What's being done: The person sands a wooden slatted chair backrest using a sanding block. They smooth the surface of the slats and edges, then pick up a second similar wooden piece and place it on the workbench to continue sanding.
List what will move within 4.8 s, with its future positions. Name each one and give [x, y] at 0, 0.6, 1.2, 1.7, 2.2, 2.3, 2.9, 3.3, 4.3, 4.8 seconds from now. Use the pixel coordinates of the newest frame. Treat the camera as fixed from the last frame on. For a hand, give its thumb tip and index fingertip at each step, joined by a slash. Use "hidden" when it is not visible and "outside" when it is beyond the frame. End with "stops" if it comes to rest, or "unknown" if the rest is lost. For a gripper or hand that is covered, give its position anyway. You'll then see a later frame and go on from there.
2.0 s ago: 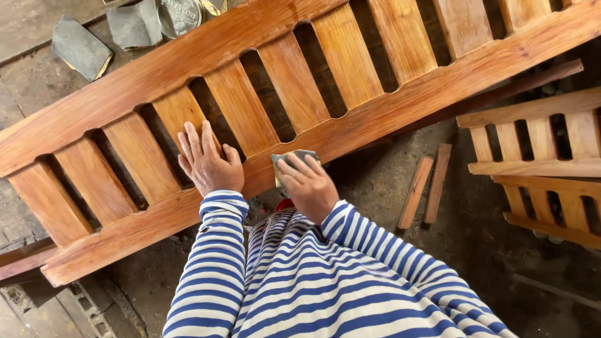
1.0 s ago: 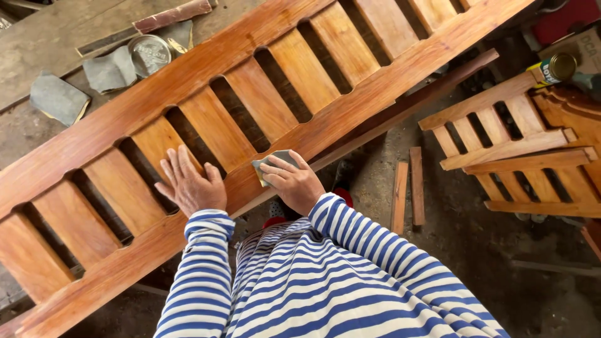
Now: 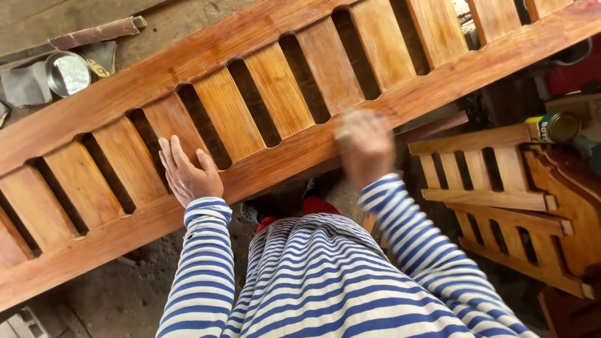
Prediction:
gray sandpaper-wrapped sanding block: [355, 123] [469, 79] [375, 108] [353, 117] [357, 115] [407, 105] [276, 173] [425, 96] [574, 22] [448, 92]
left hand: [200, 152]/[174, 138] [199, 153]/[175, 139] [200, 153]/[177, 138] [203, 153]/[177, 139] [204, 153]/[179, 138] [203, 152]/[181, 138] [207, 154]/[184, 137] [204, 156]/[177, 139] [302, 110]/[281, 93] [301, 110]/[282, 93]
right hand: [343, 124]/[340, 126] [464, 83]/[467, 77] [360, 114]/[355, 113] [337, 120]/[336, 125] [342, 113]/[339, 118] [401, 108]/[399, 101] [268, 183]/[267, 181] [416, 95]/[418, 91] [555, 25]/[553, 22] [438, 107]/[431, 94]

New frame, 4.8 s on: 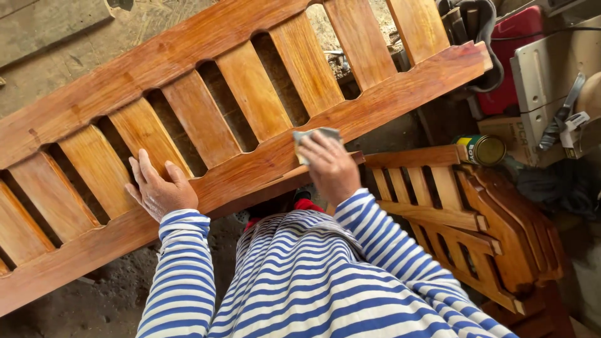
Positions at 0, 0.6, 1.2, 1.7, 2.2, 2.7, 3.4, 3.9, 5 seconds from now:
gray sandpaper-wrapped sanding block: [316, 145] [421, 74] [445, 68] [273, 124] [266, 109] [252, 64] [197, 197] [132, 190] [174, 168]
left hand: [169, 165]/[143, 151] [170, 166]/[142, 153] [168, 167]/[143, 155] [175, 165]/[143, 153] [176, 165]/[144, 153] [182, 167]/[152, 153] [160, 208]/[172, 186] [132, 197]/[127, 179] [194, 178]/[186, 161]
right hand: [308, 159]/[297, 148] [407, 75]/[403, 69] [444, 69]/[439, 64] [269, 141]/[260, 136] [260, 126]/[252, 121] [246, 79]/[236, 71] [204, 176]/[201, 167] [230, 140]/[226, 137] [254, 125]/[255, 101]

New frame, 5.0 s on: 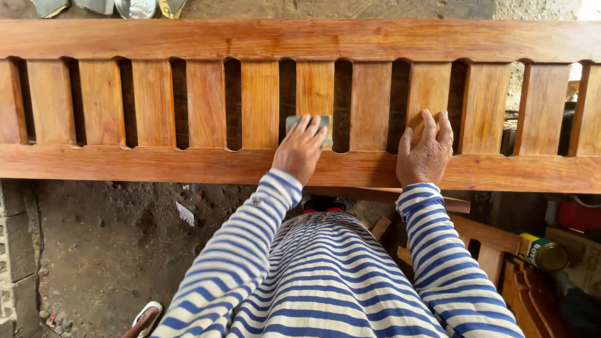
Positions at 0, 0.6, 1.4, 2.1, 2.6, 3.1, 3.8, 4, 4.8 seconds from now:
gray sandpaper-wrapped sanding block: [309, 130] [309, 146] [310, 135] [308, 148] [258, 132] [268, 103] [259, 76] [255, 142] [256, 146]
left hand: [320, 147]/[324, 129] [319, 164]/[325, 148] [321, 150]/[325, 136] [313, 160]/[319, 147] [270, 144]/[277, 132] [277, 115]/[284, 102] [270, 92]/[275, 79] [265, 155]/[270, 140] [267, 160]/[270, 144]

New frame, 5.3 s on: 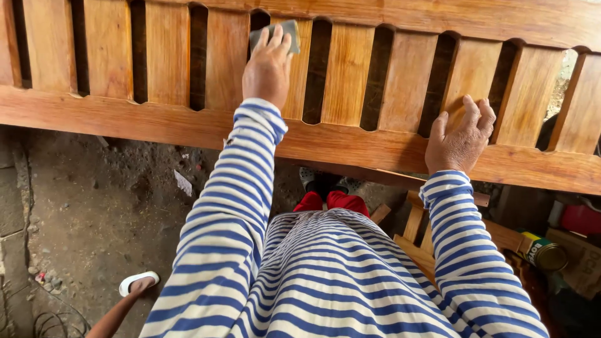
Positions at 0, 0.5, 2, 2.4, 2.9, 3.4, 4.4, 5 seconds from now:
gray sandpaper-wrapped sanding block: [275, 39] [275, 69] [284, 50] [280, 66] [284, 41] [249, 71] [271, 78] [281, 67]
left hand: [289, 54]/[287, 36] [288, 82]/[283, 61] [287, 65]/[278, 45] [282, 81]/[273, 61] [284, 56]/[279, 39] [251, 79]/[245, 61] [276, 86]/[269, 68] [284, 83]/[273, 59]

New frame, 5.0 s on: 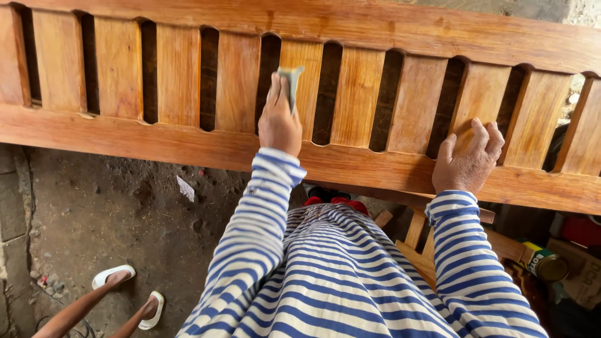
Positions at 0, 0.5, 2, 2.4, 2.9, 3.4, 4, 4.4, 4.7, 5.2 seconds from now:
gray sandpaper-wrapped sanding block: [289, 85] [298, 53] [308, 110] [320, 63] [308, 126] [308, 149] [307, 143] [388, 164] [495, 174] [314, 147]
left hand: [292, 102]/[282, 78] [296, 76]/[289, 47] [303, 130]/[303, 106] [314, 82]/[315, 60] [305, 140]/[304, 125] [314, 163]/[312, 146] [319, 164]/[317, 154] [379, 182]/[390, 165] [473, 191]/[497, 176] [320, 163]/[314, 150]
right hand: [454, 137]/[473, 121] [455, 136]/[473, 119] [456, 135]/[474, 119] [455, 137]/[474, 120] [454, 136]/[474, 122] [459, 158]/[480, 144] [485, 237]/[485, 229] [476, 253]/[474, 246] [471, 267]/[470, 258] [448, 252]/[445, 242]

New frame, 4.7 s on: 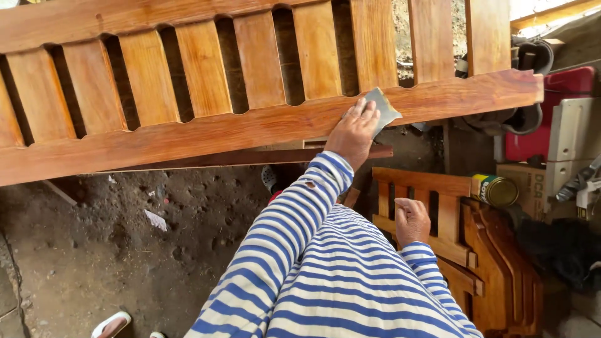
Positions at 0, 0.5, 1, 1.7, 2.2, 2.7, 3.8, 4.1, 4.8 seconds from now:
gray sandpaper-wrapped sanding block: [378, 110] [187, 129] [361, 118] [327, 123] [493, 92] [460, 88] [427, 100] [431, 102] [310, 125]
left hand: [369, 133]/[378, 111] [199, 143]/[188, 131] [357, 124]/[359, 124] [284, 132]/[283, 118] [258, 109]/[244, 87] [260, 99]/[238, 80] [257, 102]/[242, 85] stops
right hand: [401, 210]/[398, 201] [379, 202]/[376, 194] [394, 150]/[407, 132] [315, 144]/[310, 118] [479, 99]/[483, 91] [451, 94]/[452, 83] [407, 104]/[409, 92] [425, 109]/[422, 97] [304, 142]/[301, 128]

